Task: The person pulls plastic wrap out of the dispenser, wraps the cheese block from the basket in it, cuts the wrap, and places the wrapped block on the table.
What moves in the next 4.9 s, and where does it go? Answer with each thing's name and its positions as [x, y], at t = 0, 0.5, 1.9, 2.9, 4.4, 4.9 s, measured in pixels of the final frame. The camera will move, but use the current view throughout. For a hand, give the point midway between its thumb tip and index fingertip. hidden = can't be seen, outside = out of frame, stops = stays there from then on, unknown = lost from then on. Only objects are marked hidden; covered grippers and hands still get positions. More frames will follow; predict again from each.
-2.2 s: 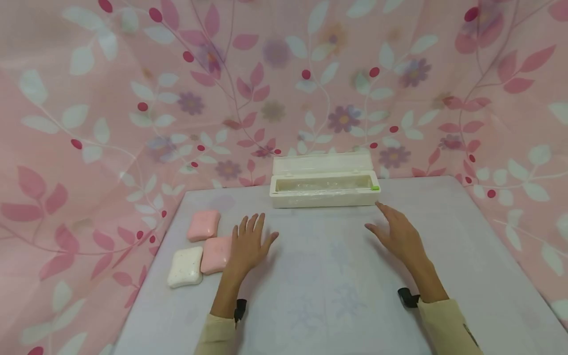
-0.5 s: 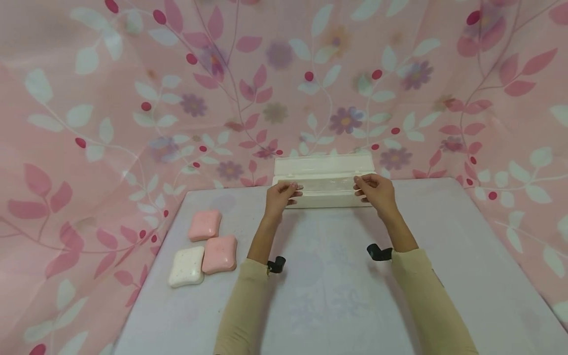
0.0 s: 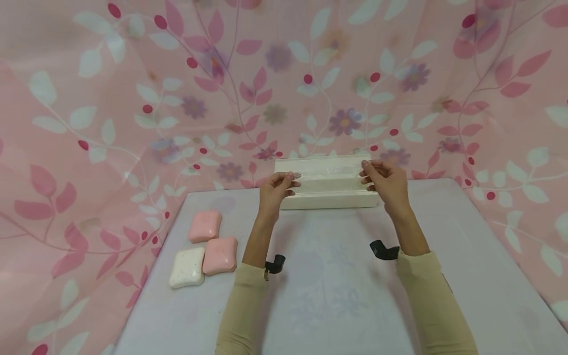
clear plastic wrap sheet: [328, 177] [325, 170] [330, 227] [328, 261] [324, 266] [324, 266]
left hand: [292, 175] [277, 165] [254, 257] [275, 332] [277, 344] [244, 263]
right hand: [362, 164] [370, 152] [413, 255] [400, 335] [369, 345] [369, 344]

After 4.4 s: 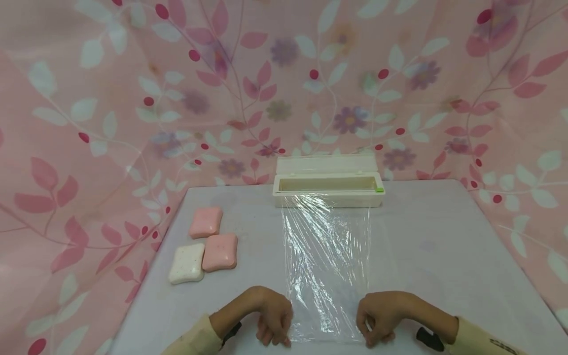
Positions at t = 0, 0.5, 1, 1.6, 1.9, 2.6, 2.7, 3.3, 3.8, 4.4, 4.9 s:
pink square block: [220, 251] [220, 251] [223, 251] [238, 248] [272, 247] [329, 271] stops
clear plastic wrap sheet: [327, 266] [327, 266] [327, 265] [327, 266] [327, 266] [327, 267] [327, 266] [327, 266] [327, 265] [327, 258] [327, 243]
left hand: [277, 344] [245, 262] [229, 249] [240, 246] [273, 251] [330, 276] [329, 277] [328, 284] [301, 335] [296, 305] [294, 270]
right hand: [371, 347] [370, 347] [369, 346] [369, 346] [369, 346] [369, 345] [369, 345] [368, 344] [368, 343] [371, 326] [362, 269]

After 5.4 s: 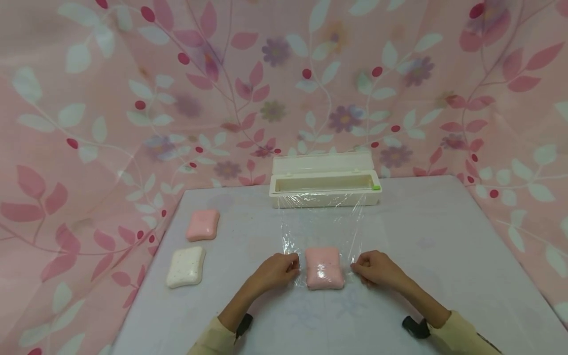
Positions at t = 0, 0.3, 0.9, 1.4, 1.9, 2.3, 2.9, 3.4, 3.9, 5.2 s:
pink square block: [325, 268] [325, 268] [325, 265] [328, 237] [327, 216] stops
clear plastic wrap sheet: [323, 242] [323, 242] [323, 238] [327, 226] [327, 213] [327, 211] [328, 213] [329, 213] [328, 213] [322, 213]
left hand: [295, 273] [299, 272] [310, 281] [315, 240] [313, 207] [313, 205] [313, 206] [313, 206] [312, 208] [381, 188]
right hand: [354, 272] [356, 259] [337, 277] [338, 240] [337, 212] [336, 204] [343, 204] [369, 191] [369, 190] [375, 191]

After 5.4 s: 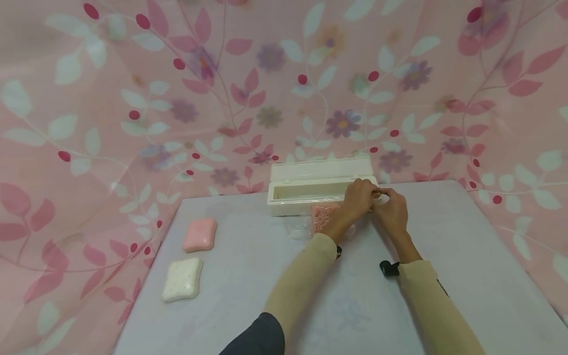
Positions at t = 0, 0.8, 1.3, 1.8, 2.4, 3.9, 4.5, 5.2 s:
pink square block: [326, 218] [326, 218] [326, 218] [326, 218] [326, 218] [327, 227] [327, 229] [330, 260]
clear plastic wrap sheet: [319, 220] [319, 220] [319, 220] [324, 220] [325, 222] [327, 227] [327, 230] [331, 263]
green slide cutter: [375, 192] [309, 198] [270, 201] stops
right hand: [375, 196] [370, 197] [371, 197] [361, 205] [360, 205] [346, 234] [342, 236] [341, 292]

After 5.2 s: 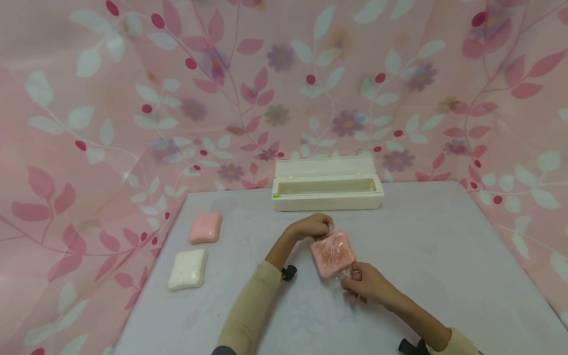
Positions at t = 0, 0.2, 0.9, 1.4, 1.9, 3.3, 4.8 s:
pink square block: [333, 254] [334, 267] stops
clear plastic wrap sheet: [335, 256] [335, 269] [335, 271] [333, 270] stops
left hand: [327, 234] [330, 245] [327, 239] [330, 305] [329, 293] [331, 290] [329, 280]
right hand: [343, 285] [341, 300] [350, 303] [342, 301] [337, 297] [338, 288] [334, 277]

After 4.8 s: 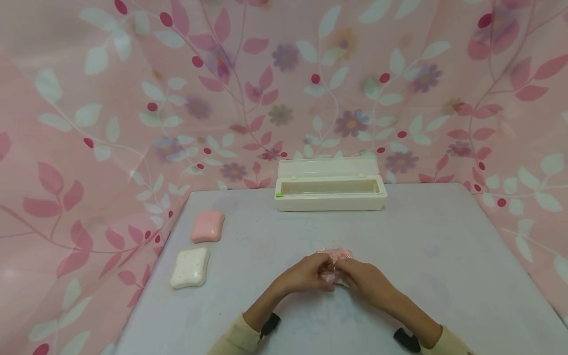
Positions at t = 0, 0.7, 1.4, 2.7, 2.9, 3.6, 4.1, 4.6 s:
right hand: [336, 277] [336, 282] [346, 273] [359, 261] [359, 262] [342, 286] [330, 290] [335, 282]

